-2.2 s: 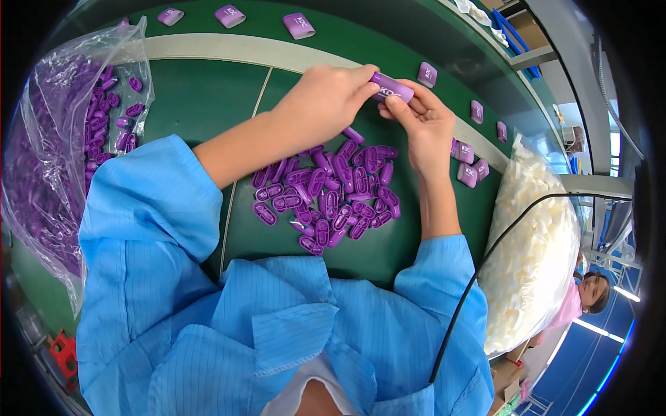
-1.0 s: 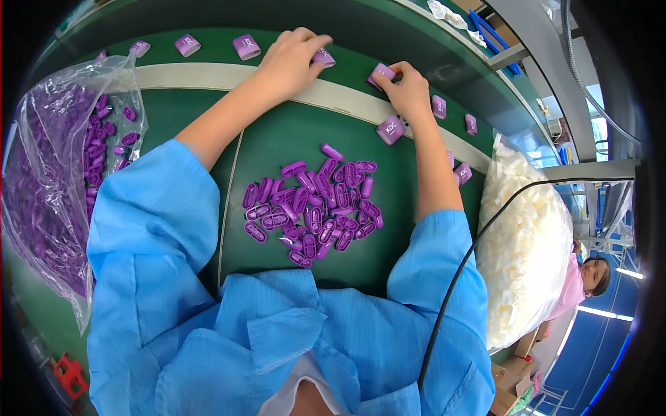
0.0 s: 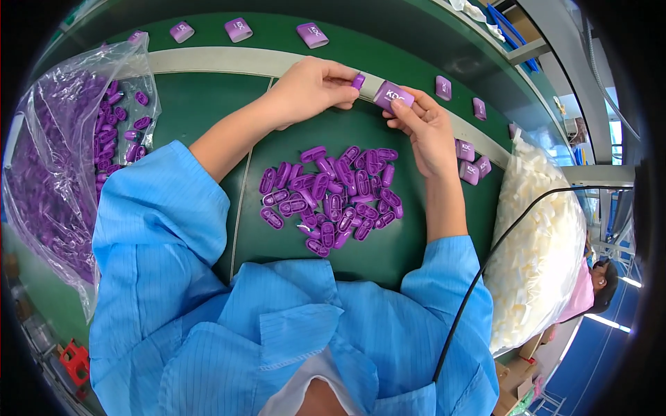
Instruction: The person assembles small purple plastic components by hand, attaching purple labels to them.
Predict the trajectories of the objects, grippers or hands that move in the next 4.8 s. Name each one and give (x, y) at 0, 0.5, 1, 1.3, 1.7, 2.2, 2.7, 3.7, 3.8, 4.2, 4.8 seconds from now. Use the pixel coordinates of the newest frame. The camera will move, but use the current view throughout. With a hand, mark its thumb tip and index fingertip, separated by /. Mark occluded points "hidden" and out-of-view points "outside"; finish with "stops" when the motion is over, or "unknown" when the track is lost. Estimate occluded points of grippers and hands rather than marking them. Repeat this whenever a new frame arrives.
purple KDC shell: (394, 99) (384, 101) (384, 95) (370, 49) (287, 32) stops
purple KDC shell: (443, 87) (443, 87) (443, 87) (443, 87) (420, 78) (383, 102) (390, 91) (378, 73) (366, 57) (327, 44) (327, 44)
purple KDC shell: (479, 108) (479, 108) (479, 108) (479, 108) (479, 108) (479, 108) (479, 108) (479, 108) (479, 108) (425, 71) (385, 89)
purple oval cap: hidden hidden hidden hidden hidden (355, 92) (364, 79) hidden hidden hidden hidden
purple oval cap: hidden hidden hidden hidden hidden (333, 150) (333, 150) (333, 150) (333, 150) (333, 150) (365, 75)
left hand: (356, 98)/(359, 84) (359, 101)/(361, 84) (368, 98)/(372, 81) (369, 43)/(362, 38) (302, 137)/(327, 139) (352, 95)/(360, 84) (362, 89)/(367, 83) (370, 69)/(368, 62) (365, 45)/(360, 46) (336, 141)/(331, 127) (365, 79)/(369, 74)
right hand: (394, 103)/(393, 91) (381, 110)/(384, 92) (386, 103)/(387, 88) (419, 49)/(428, 44) (417, 74)/(430, 71) (386, 101)/(388, 92) (389, 97)/(392, 86) (390, 76)/(390, 73) (416, 59)/(424, 54) (417, 71)/(428, 68) (384, 95)/(382, 81)

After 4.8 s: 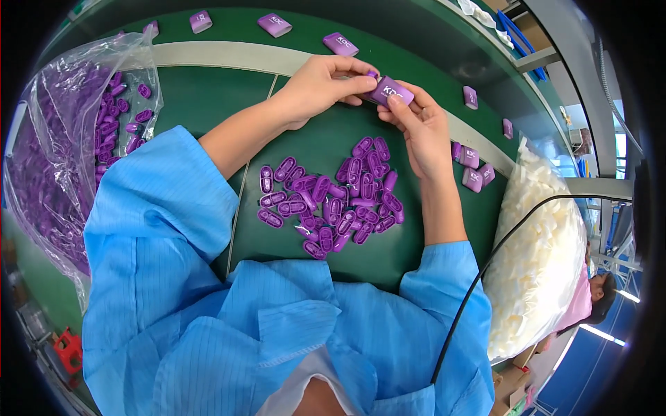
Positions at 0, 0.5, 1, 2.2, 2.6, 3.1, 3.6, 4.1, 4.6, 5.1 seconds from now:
purple KDC shell: (392, 93) (391, 102) (391, 97) (265, 22) stops
purple KDC shell: (470, 97) (470, 97) (470, 97) (401, 109) (398, 110) (390, 94) (392, 88) (393, 93) (388, 98) (358, 41)
purple KDC shell: (507, 128) (507, 128) (507, 128) (507, 128) (507, 128) (507, 128) (507, 128) (507, 128) (507, 128) (440, 78)
purple oval cap: hidden hidden hidden hidden hidden (341, 79) (370, 80) (374, 86) hidden hidden
left hand: (373, 82)/(376, 77) (370, 98)/(372, 87) (369, 101)/(373, 77) (358, 117)/(372, 79) (332, 77)/(344, 76) (337, 87)/(345, 74) (367, 88)/(373, 72) (370, 94)/(373, 79) (372, 109)/(378, 85) (354, 33)/(353, 28)
right hand: (391, 98)/(389, 84) (385, 107)/(387, 91) (386, 102)/(392, 86) (396, 108)/(396, 100) (396, 111)/(395, 104) (391, 92)/(392, 84) (388, 95)/(388, 86) (389, 103)/(391, 89) (385, 106)/(388, 90) (443, 71)/(448, 72)

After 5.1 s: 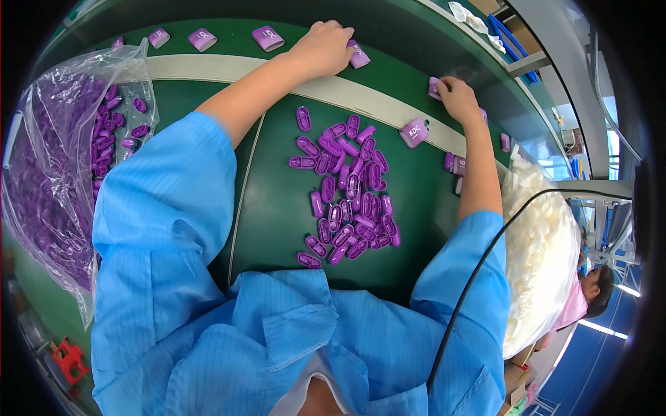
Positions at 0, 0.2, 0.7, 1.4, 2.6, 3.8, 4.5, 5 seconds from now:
purple KDC shell: (357, 54) (235, 27) stops
purple KDC shell: (436, 88) (443, 94) (393, 108) (388, 113) (385, 113) (307, 47) stops
purple KDC shell: (511, 148) (511, 148) (511, 148) (511, 148) (511, 148) (398, 109) (390, 114) (394, 116)
purple oval cap: (304, 119) (304, 119) (369, 95) (369, 103) hidden hidden hidden hidden
left hand: (351, 44)/(350, 38) (322, 72)/(316, 66) (367, 104)/(366, 91) (363, 114)/(364, 103) (374, 114)/(376, 92) (372, 101)/(381, 88) (367, 115)/(372, 94) (371, 112)/(380, 92)
right hand: (440, 82)/(444, 81) (444, 94)/(452, 92) (388, 112)/(387, 99) (380, 121)/(383, 101) (379, 120)/(387, 99) (399, 109)/(396, 95) (383, 120)/(387, 102) (384, 122)/(390, 105)

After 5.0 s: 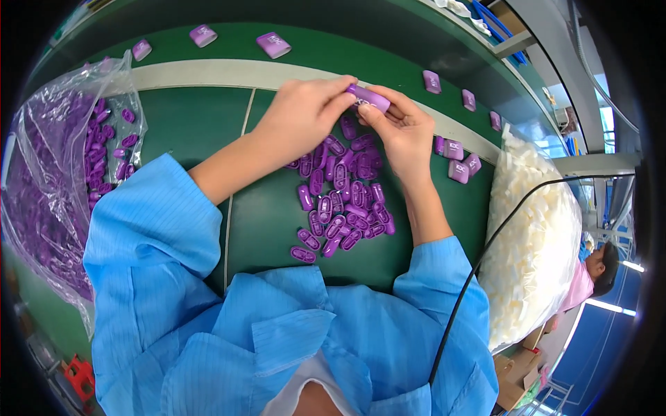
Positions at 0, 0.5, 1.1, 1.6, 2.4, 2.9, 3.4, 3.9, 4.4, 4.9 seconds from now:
purple KDC shell: (368, 99) (369, 93) (153, 53) stops
purple KDC shell: (432, 81) (432, 81) (428, 79) (407, 107) (379, 109) (375, 106) (345, 51) (217, 45) stops
purple KDC shell: (468, 100) (468, 100) (468, 100) (468, 100) (468, 100) (468, 100) (468, 100) (375, 86) (366, 100) (361, 103)
purple oval cap: hidden hidden hidden (327, 81) (351, 96) (353, 98) hidden hidden hidden hidden
purple oval cap: hidden hidden hidden hidden hidden hidden (299, 125) (299, 125) (343, 74) (345, 92)
left hand: (347, 99)/(354, 79) (343, 92)/(345, 81) (335, 128)/(356, 116) (327, 91)/(332, 82) (347, 104)/(350, 91) (351, 113)/(355, 89) (340, 42)/(337, 42) (283, 132)/(297, 111) (343, 88)/(346, 79) (343, 102)/(342, 93)
right hand: (362, 108)/(367, 90) (357, 99)/(363, 85) (414, 76)/(434, 66) (362, 95)/(360, 85) (366, 113)/(366, 99) (364, 115)/(367, 100) (414, 55)/(424, 48) (375, 89)/(378, 76) (365, 102)/(362, 90) (363, 108)/(364, 92)

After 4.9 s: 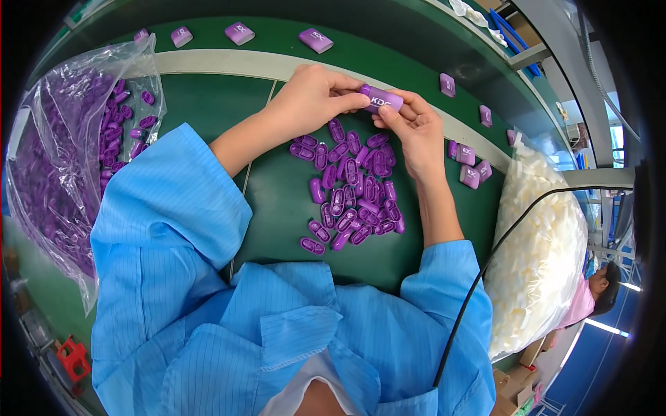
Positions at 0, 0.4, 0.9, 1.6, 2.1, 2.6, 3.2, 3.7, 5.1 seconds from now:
purple KDC shell: (383, 100) (381, 99) (359, 48) (303, 33) stops
purple KDC shell: (447, 84) (447, 84) (433, 76) (383, 99) (374, 98) (371, 98) (397, 79) (229, 27) (229, 27)
purple KDC shell: (485, 115) (485, 115) (485, 115) (485, 115) (485, 115) (485, 115) (485, 115) (440, 88) (390, 102)
purple oval cap: hidden hidden (338, 131) (363, 86) (364, 92) hidden hidden hidden hidden
left hand: (363, 100)/(363, 92) (365, 106)/(364, 81) (347, 47)/(355, 30) (362, 97)/(364, 89) (360, 102)/(360, 86) (352, 105)/(360, 84) (375, 80)/(377, 60) (354, 80)/(354, 62) (366, 106)/(368, 93)
right hand: (382, 107)/(384, 93) (381, 106)/(385, 92) (434, 68)/(442, 64) (385, 105)/(384, 94) (380, 110)/(384, 95) (374, 106)/(373, 96) (388, 82)/(389, 75) (435, 84)/(448, 80) (381, 112)/(383, 97)

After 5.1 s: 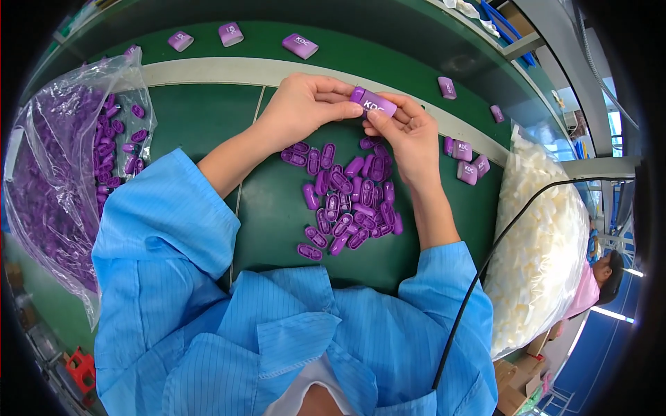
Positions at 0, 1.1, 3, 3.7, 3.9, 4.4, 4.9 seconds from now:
purple KDC shell: (377, 104) (374, 73) (293, 39) stops
purple KDC shell: (446, 87) (446, 87) (373, 103) (357, 53) (338, 51) stops
purple KDC shell: (497, 113) (497, 113) (497, 113) (445, 77) (444, 77) (386, 100) (375, 106)
purple oval cap: hidden hidden (358, 127) (358, 127) (358, 127) (352, 96) (358, 97)
left hand: (355, 107)/(358, 94) (362, 69)/(354, 66) (359, 113)/(357, 102) (350, 49)/(348, 41) (347, 99)/(349, 87) (353, 107)/(357, 95) (355, 105)/(361, 87)
right hand: (372, 113)/(373, 97) (385, 74)/(390, 63) (374, 113)/(377, 96) (444, 77)/(450, 68) (439, 78)/(449, 67) (391, 98)/(383, 95) (375, 112)/(373, 99)

